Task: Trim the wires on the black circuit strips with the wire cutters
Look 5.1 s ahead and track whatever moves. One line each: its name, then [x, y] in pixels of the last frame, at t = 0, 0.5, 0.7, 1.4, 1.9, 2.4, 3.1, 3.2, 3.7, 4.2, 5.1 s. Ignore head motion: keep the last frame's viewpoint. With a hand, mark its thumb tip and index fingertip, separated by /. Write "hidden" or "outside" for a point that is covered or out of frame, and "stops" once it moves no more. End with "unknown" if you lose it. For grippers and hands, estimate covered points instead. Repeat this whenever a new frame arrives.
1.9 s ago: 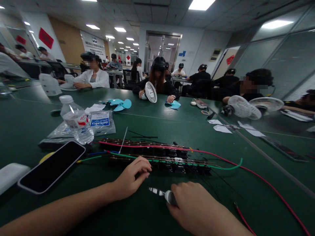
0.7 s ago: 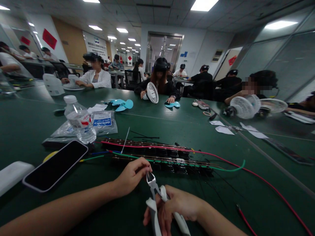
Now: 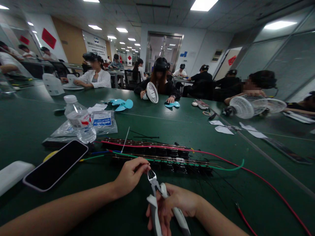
left hand: [147, 165]/[150, 167] [147, 169]/[151, 174] [147, 170]/[151, 175] [148, 170]/[152, 175] [148, 171]/[151, 174] [148, 172]/[151, 175] [148, 173]/[152, 178] [148, 173]/[152, 178] [149, 174]/[152, 176] [148, 172]/[151, 173] [147, 171]/[149, 175]
right hand: [164, 213]/[148, 216] [164, 212]/[146, 216] [164, 212]/[148, 215] [167, 211]/[154, 214] [156, 187]/[156, 214] [156, 188]/[155, 215] [156, 189]/[153, 216] [156, 189]/[154, 214] [157, 192]/[158, 212] [162, 197]/[155, 209] [157, 196]/[153, 207]

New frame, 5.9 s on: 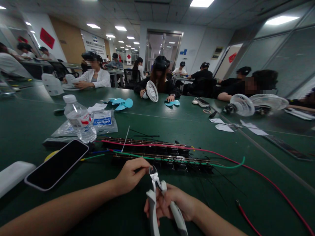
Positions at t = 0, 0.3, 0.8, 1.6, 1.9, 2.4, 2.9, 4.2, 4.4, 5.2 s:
right hand: [164, 205]/[149, 204] [163, 204]/[153, 204] [164, 203]/[153, 204] [165, 200]/[153, 211] [164, 200]/[154, 211] [164, 203]/[155, 210] [165, 202]/[152, 210] [163, 200]/[154, 208] [164, 202]/[155, 209] [165, 201]/[149, 211]

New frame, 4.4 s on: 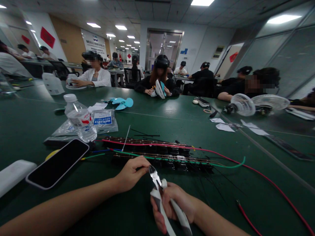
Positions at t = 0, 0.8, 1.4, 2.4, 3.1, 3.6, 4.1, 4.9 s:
right hand: [165, 201]/[156, 208] [165, 200]/[150, 210] [165, 200]/[144, 203] [167, 197]/[154, 205] [162, 195]/[151, 204] [164, 193]/[152, 203] [164, 193]/[145, 203] [164, 194]/[154, 202]

